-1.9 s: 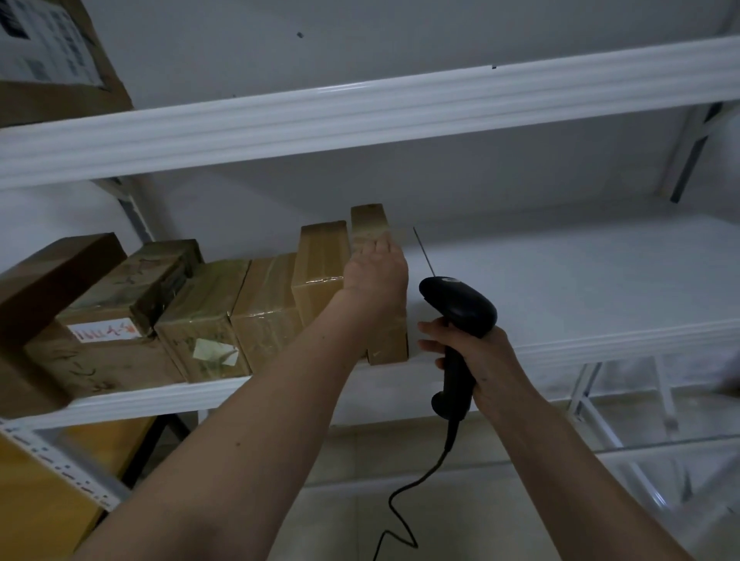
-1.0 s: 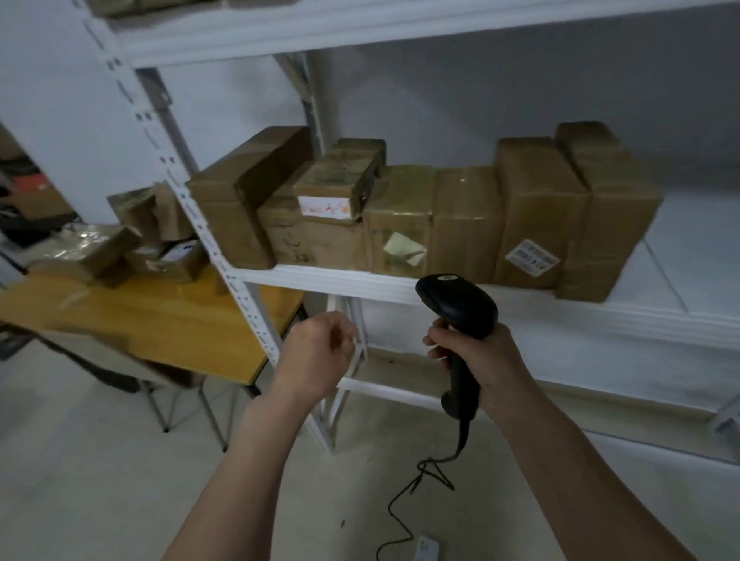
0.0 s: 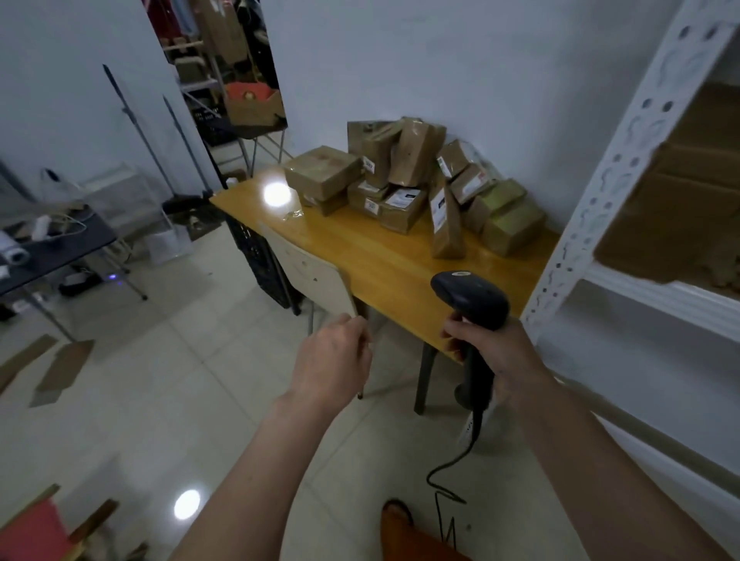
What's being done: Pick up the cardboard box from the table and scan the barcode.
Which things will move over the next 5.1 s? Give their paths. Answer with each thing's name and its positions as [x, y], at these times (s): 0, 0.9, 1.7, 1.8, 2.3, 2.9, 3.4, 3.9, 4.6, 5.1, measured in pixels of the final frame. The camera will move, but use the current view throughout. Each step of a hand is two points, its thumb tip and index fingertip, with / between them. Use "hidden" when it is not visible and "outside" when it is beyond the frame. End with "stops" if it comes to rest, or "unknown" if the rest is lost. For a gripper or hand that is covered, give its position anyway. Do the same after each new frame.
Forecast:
black corded barcode scanner: [474, 315] [389, 178] [343, 139] [342, 141] [353, 144] [378, 163] [392, 193] [389, 200] [398, 194] [384, 179]
flat cardboard box with red print and 220 label: [323, 172] [323, 172] [323, 172] [323, 172] [321, 174] [359, 218] [373, 242] [373, 240] [382, 202] [397, 164]
left hand: [364, 337]/[367, 337] [348, 199]/[350, 201] [315, 175]/[309, 188] [313, 173]/[308, 191] [314, 177]/[315, 190] [330, 219]/[336, 204] [337, 238]/[348, 231] [356, 212]/[346, 247] [347, 197]/[365, 203] [356, 170]/[370, 146]
right hand: [443, 327]/[447, 325] [370, 186]/[373, 183] [330, 143]/[333, 143] [330, 146]/[332, 145] [339, 151]/[343, 150] [363, 167]/[367, 168] [376, 196]/[380, 196] [374, 202]/[378, 203] [382, 198]/[385, 199] [371, 188]/[371, 183]

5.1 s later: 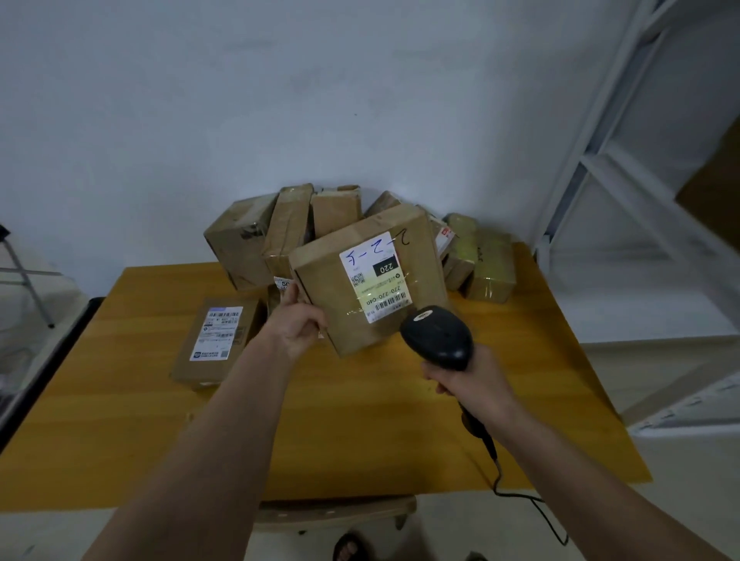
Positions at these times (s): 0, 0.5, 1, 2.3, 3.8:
black corded barcode scanner: [442, 347] [454, 336] [460, 330] outside hidden
flat cardboard box with red print and 220 label: [370, 279] [370, 262] [389, 275] outside hidden
left hand: [328, 330]/[322, 278] [330, 303]/[316, 253] [356, 299]/[344, 258] outside outside
right hand: [423, 370]/[424, 366] [436, 356]/[433, 356] [435, 346]/[439, 337] outside unknown

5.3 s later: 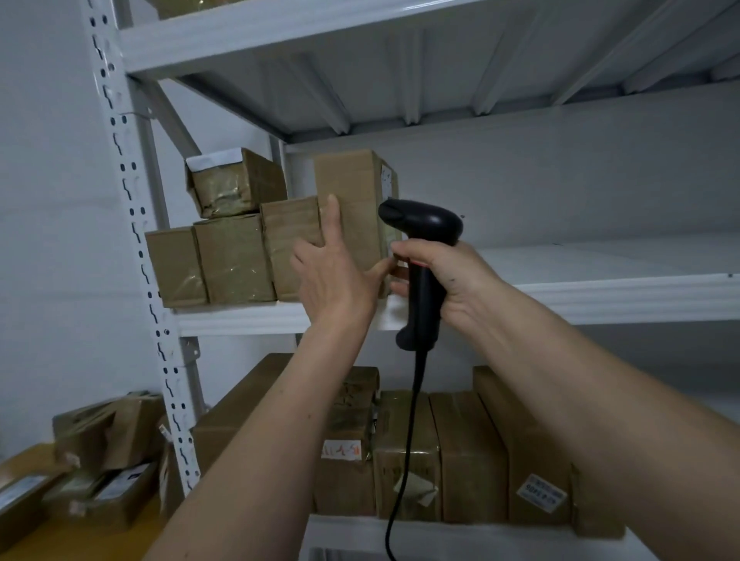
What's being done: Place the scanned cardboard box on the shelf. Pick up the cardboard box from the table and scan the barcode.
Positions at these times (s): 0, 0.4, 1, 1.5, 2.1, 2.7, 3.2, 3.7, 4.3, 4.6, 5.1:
black corded barcode scanner: [423, 245] [431, 258] [296, 520] outside [79, 551] [138, 463] [162, 467] [166, 476] [144, 474] [131, 471] [135, 482]
flat cardboard box with red print and 220 label: [356, 214] [356, 217] [356, 296] hidden hidden hidden hidden hidden hidden hidden hidden
long triangular cardboard box: hidden hidden [170, 484] [170, 484] [170, 484] [170, 484] [170, 484] [165, 488] [107, 510] [64, 539] [124, 515]
left hand: [392, 254]/[327, 193] [381, 267]/[326, 215] [216, 553]/[201, 541] outside outside [108, 517]/[103, 504] [164, 492]/[147, 508] [171, 496]/[165, 509] [84, 531]/[87, 540] [32, 556]/[52, 552] [74, 531]/[127, 481]
right hand: [387, 250]/[395, 247] [395, 263]/[400, 257] [259, 545]/[261, 540] outside outside [117, 469]/[121, 469] [146, 470]/[148, 471] [152, 478]/[155, 480] [128, 476]/[132, 478] [114, 476]/[118, 476] [118, 487]/[123, 489]

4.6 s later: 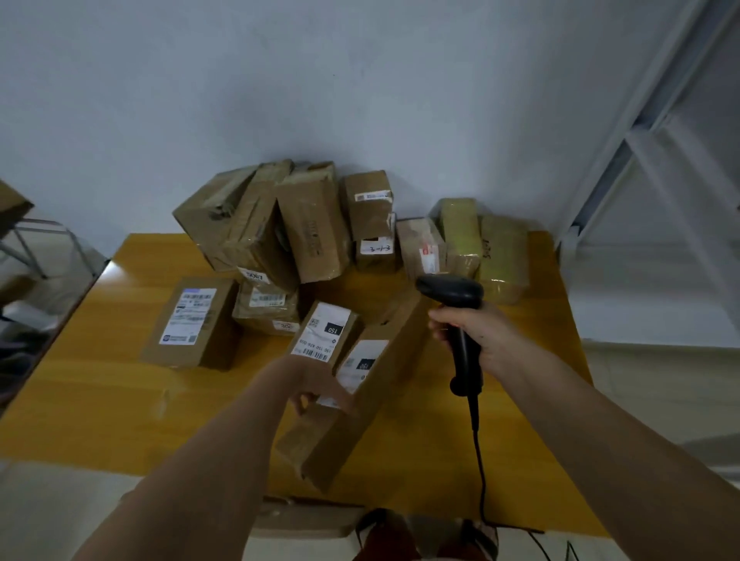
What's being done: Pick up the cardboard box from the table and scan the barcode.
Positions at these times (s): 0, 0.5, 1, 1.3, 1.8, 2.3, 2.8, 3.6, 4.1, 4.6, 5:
black corded barcode scanner: [456, 310] [472, 326] [469, 323] [471, 327] [469, 327] [470, 325] [463, 303] [446, 315] [461, 307] [535, 339] [716, 487]
long triangular cardboard box: [357, 382] [440, 355] [450, 355] [450, 358] [451, 362] [448, 360] [411, 300] [397, 297] [407, 329] [437, 359] [506, 490]
left hand: [354, 418]/[337, 388] [378, 378]/[404, 308] [400, 369]/[414, 294] [381, 371]/[406, 297] [381, 382]/[389, 300] [390, 350]/[372, 305] [364, 218]/[331, 213] [357, 201]/[324, 197] [372, 228]/[354, 217] [464, 260]/[457, 222] [607, 389]/[598, 328]
right hand: [426, 318]/[430, 317] [445, 334]/[449, 333] [445, 333]/[445, 332] [447, 341]/[449, 334] [448, 338]/[450, 336] [446, 334]/[450, 336] [438, 321]/[444, 320] [423, 338]/[427, 314] [431, 329]/[433, 319] [498, 339]/[501, 337] [651, 465]/[657, 461]

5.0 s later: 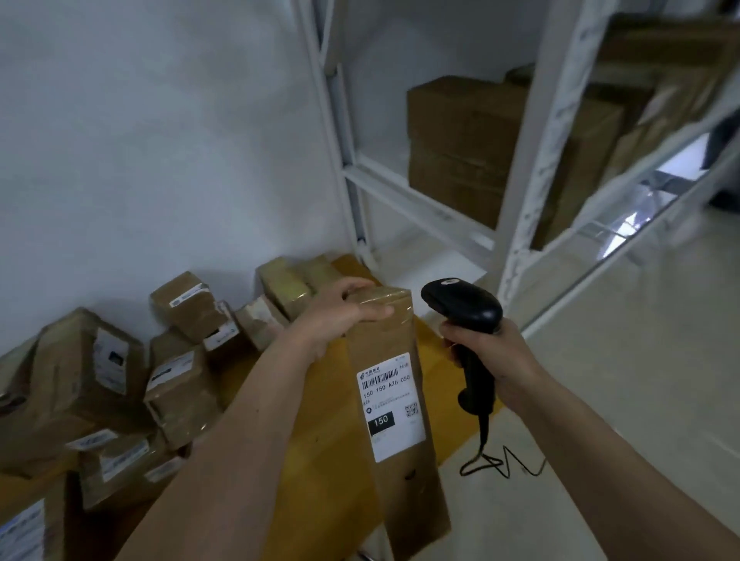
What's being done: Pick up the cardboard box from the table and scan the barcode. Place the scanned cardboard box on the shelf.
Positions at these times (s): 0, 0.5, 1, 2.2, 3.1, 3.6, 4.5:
black corded barcode scanner: [466, 320] outside outside outside outside outside outside
long triangular cardboard box: [395, 416] outside outside outside outside outside outside
left hand: [397, 309]/[378, 281] [645, 353]/[586, 304] outside/[700, 288] outside outside outside [717, 225]/[705, 227]
right hand: [439, 333]/[442, 329] outside outside outside outside outside outside

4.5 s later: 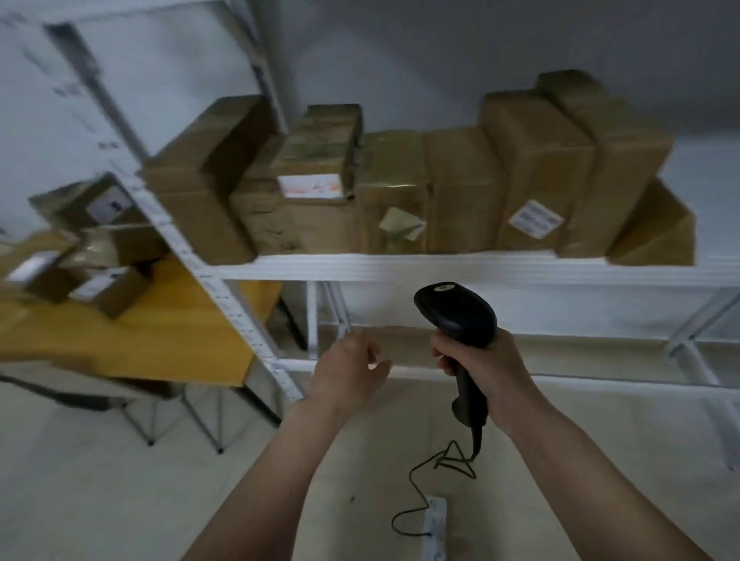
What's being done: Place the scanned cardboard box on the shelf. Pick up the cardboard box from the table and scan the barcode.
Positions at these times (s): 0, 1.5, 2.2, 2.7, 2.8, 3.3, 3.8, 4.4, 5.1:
black corded barcode scanner: [459, 330] [32, 299] [57, 265] [68, 260] [77, 265] [97, 280] [100, 287] [84, 268] [10, 200]
small taped cardboard box with 150 label: [110, 289] [110, 289] [110, 294] [131, 299] [135, 302] [137, 329] [137, 328] [131, 302] [106, 199]
left hand: [387, 359]/[377, 352] outside [65, 305]/[41, 281] [94, 301]/[76, 279] [89, 307]/[79, 281] [78, 311]/[105, 280] [90, 305]/[95, 320] [80, 286]/[84, 287] [29, 203]/[62, 197]
right hand: [432, 342]/[434, 340] [15, 311]/[16, 311] [40, 273]/[47, 274] [55, 268]/[59, 269] [62, 271]/[71, 275] [84, 288]/[89, 286] [87, 296]/[93, 293] [74, 273]/[77, 268] outside/[2, 206]

